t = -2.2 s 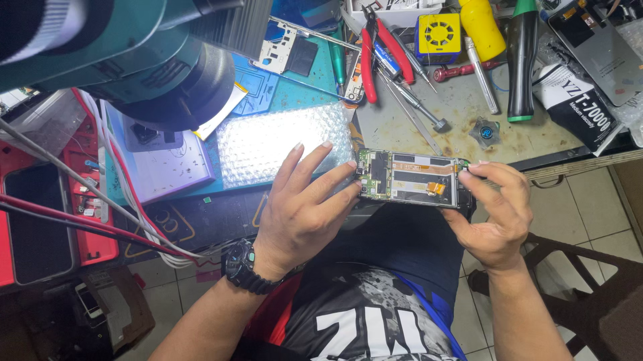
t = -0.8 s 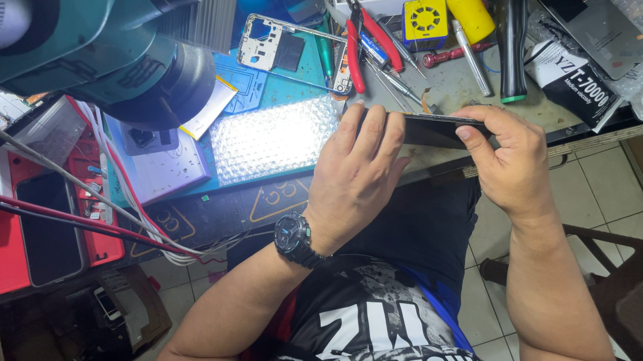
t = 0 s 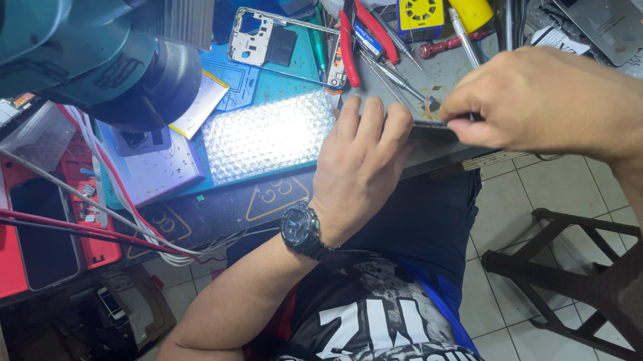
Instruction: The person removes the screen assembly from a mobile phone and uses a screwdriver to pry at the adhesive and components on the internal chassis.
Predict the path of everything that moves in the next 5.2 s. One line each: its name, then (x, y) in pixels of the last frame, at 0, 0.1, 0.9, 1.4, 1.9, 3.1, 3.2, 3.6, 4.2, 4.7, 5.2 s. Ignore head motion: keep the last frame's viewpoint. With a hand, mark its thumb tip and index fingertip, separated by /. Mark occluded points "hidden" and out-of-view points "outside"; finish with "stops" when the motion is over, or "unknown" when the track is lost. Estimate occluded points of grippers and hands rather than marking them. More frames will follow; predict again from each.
phone chassis (mid-frame): (414, 126) (418, 125) (412, 118) (417, 114) (430, 118) (409, 114) (409, 113) (412, 112) (414, 117) stops
phone screen assembly: (417, 135) (421, 134) (435, 130) (444, 127) (442, 128) (402, 125) stops
star-shaped metal pry tool with blue center: (471, 110) (471, 110) (471, 110) (471, 110) (471, 110) (471, 110) (471, 110) (477, 114) (501, 131) (494, 140) (482, 147)
left hand: (405, 146)/(403, 107) (408, 151)/(400, 112) (436, 162)/(443, 118) (448, 146)/(440, 95) (446, 148)/(439, 101) (449, 129)/(465, 102) (454, 134)/(466, 99) (460, 128)/(469, 103) (456, 130)/(466, 111) (456, 131)/(468, 111) (473, 141)/(465, 117)
right hand: (461, 130)/(452, 115) (459, 132)/(450, 113) (460, 123)/(453, 113) (477, 116)/(471, 101) (487, 123)/(477, 106) (472, 130)/(478, 108) (469, 133)/(477, 107) (470, 126)/(492, 108) (483, 133)/(497, 127) (471, 144)/(482, 131) (460, 161)/(467, 136)

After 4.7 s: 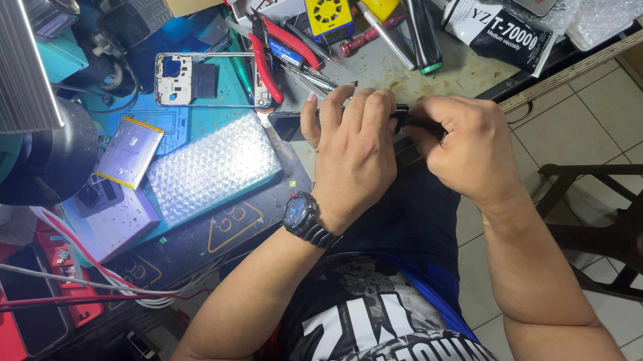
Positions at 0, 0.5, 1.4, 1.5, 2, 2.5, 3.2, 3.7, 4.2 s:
phone chassis (mid-frame): (340, 116) (338, 119) (356, 115) (345, 109) (346, 99) (345, 90) (331, 72) (326, 85) (330, 79)
phone screen assembly: (338, 126) (335, 127) (358, 130) (347, 121) (347, 118) (349, 113) (337, 90) (330, 99) (331, 92)
star-shaped metal pry tool with blue center: (422, 123) (417, 130) (415, 142) (396, 132) (393, 124) (378, 100) (357, 66) hidden hidden
left hand: (386, 122)/(389, 100) (405, 127)/(388, 106) (341, 106)/(324, 121) (320, 98)/(308, 110) (328, 89)/(313, 100) (329, 84)/(329, 94) (309, 100)/(302, 63) (313, 105)/(298, 86) (357, 109)/(307, 62)
right hand: (411, 128)/(417, 113) (408, 146)/(409, 120) (399, 139)/(417, 131) (387, 130)/(405, 123) (399, 117)/(408, 120) (397, 119)/(403, 126) (383, 66)/(397, 61) (383, 68)/(372, 59) (359, 67)/(359, 63)

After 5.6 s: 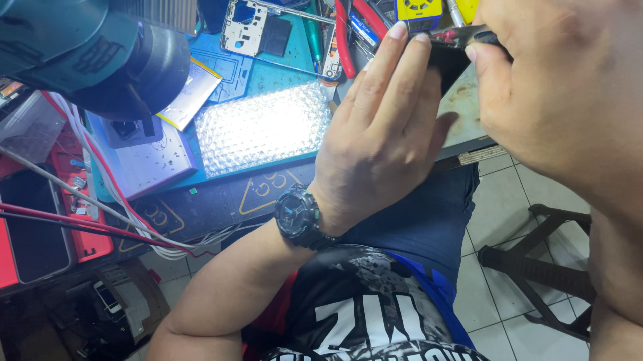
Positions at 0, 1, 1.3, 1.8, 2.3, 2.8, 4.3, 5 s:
phone chassis (mid-frame): (445, 52) (458, 80) (452, 81) (453, 78) (455, 75) (450, 70) (451, 92) (454, 96)
phone screen assembly: (448, 68) (454, 89) (448, 93) (447, 91) (448, 88) (446, 86) (439, 108) (443, 109)
star-shaped metal pry tool with blue center: (485, 38) (512, 65) (503, 77) (501, 83) (509, 68) (487, 64) (530, 104) (506, 114)
left hand: (443, 112)/(434, 60) (472, 101)/(449, 57) (467, 95)/(442, 63) (467, 94)/(444, 54) (457, 106)/(448, 49) (457, 103)/(446, 44) (423, 98)/(439, 70) (428, 116)/(446, 76)
right hand: (473, 41)/(493, 49) (490, 69)/(502, 58) (487, 75)/(494, 70) (491, 85)/(498, 79) (501, 75)/(505, 74) (485, 73)/(507, 71) (489, 92)/(490, 98) (472, 108)/(487, 106)

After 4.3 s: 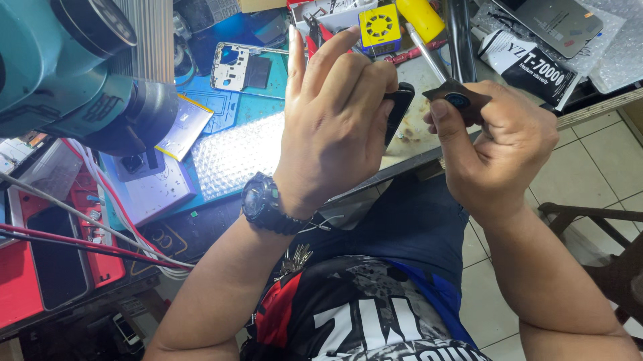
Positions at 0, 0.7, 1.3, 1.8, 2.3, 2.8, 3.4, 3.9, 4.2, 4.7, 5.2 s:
phone chassis (mid-frame): (404, 97) (405, 101) (411, 96) (403, 87) (403, 121) (397, 97) (379, 110) (397, 124) (424, 128) (453, 117) (471, 118)
phone screen assembly: (396, 112) (397, 112) (396, 110) (382, 113) (381, 140) (383, 132) (354, 146) (339, 147) (342, 150) (326, 160) (308, 174)
star-shaped metal pry tool with blue center: (457, 100) (439, 112) (431, 118) (427, 119) hidden hidden (460, 114) (425, 76) stops
left hand: (383, 105)/(389, 80) (387, 120)/(394, 84) (395, 111)/(398, 81) (404, 117)/(401, 90) (417, 132)/(389, 122) (402, 142)/(388, 108) (401, 148)/(360, 101) (393, 167)/(317, 81) (372, 164)/(319, 86) (355, 193)/(270, 113) (326, 223)/(234, 133)
right hand: (434, 94)/(438, 100) (425, 110)/(437, 107) (419, 119)/(431, 122) (410, 124)/(421, 126) (409, 150)/(425, 161) (400, 171)/(403, 168) (447, 116)/(460, 119) (383, 175)/(385, 81) (396, 167)/(401, 100) (424, 161)/(436, 92) (453, 170)/(467, 78)

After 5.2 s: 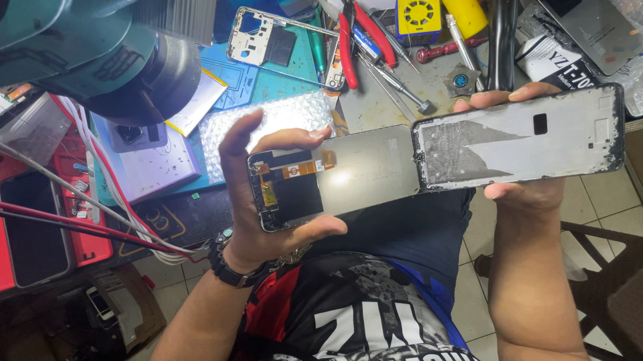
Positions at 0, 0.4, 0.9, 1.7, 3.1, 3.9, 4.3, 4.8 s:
phone chassis (mid-frame): (517, 138) (533, 139) (548, 155) (535, 156) (428, 177) (418, 197) (418, 202) (425, 201)
phone screen assembly: (337, 175) (350, 175) (371, 198) (366, 210) (414, 182) (406, 199) (404, 204) (398, 203)
left hand: (346, 230)/(262, 118) (325, 236)/(308, 137) (340, 242)/(345, 155) (351, 254)/(352, 177) (393, 243)/(417, 227) (406, 259)/(370, 172) (398, 259)/(366, 178) (387, 257)/(363, 177)
right hand: (490, 191)/(518, 94) (504, 194)/(529, 95) (537, 212)/(550, 114) (512, 212)/(525, 108) (476, 192)/(454, 121) (475, 197)/(427, 134) (469, 196)/(418, 143) (468, 180)/(412, 142)

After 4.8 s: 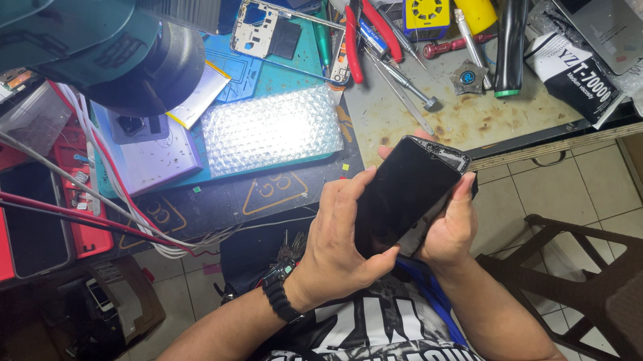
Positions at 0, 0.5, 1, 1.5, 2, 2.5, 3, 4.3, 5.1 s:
phone chassis (mid-frame): (430, 196) (498, 161) (426, 132) (397, 121) (386, 128) stops
phone screen assembly: (404, 196) (391, 219) (319, 188) (318, 191) (330, 194) (342, 199) (360, 226) hidden hidden
left hand: (392, 251)/(369, 169) (377, 267)/(367, 183) (281, 207)/(329, 182) (302, 224)/(327, 190) (320, 230)/(333, 207) (332, 237)/(347, 215) (347, 243)/(355, 232) (312, 186)/(305, 158) (308, 189)/(300, 161)
right hand: (475, 173)/(418, 136) (570, 144)/(514, 104) (438, 94)/(410, 82) (393, 87)/(426, 41) (384, 158)/(398, 117) (361, 229)/(372, 186) (351, 262)/(367, 215) outside outside

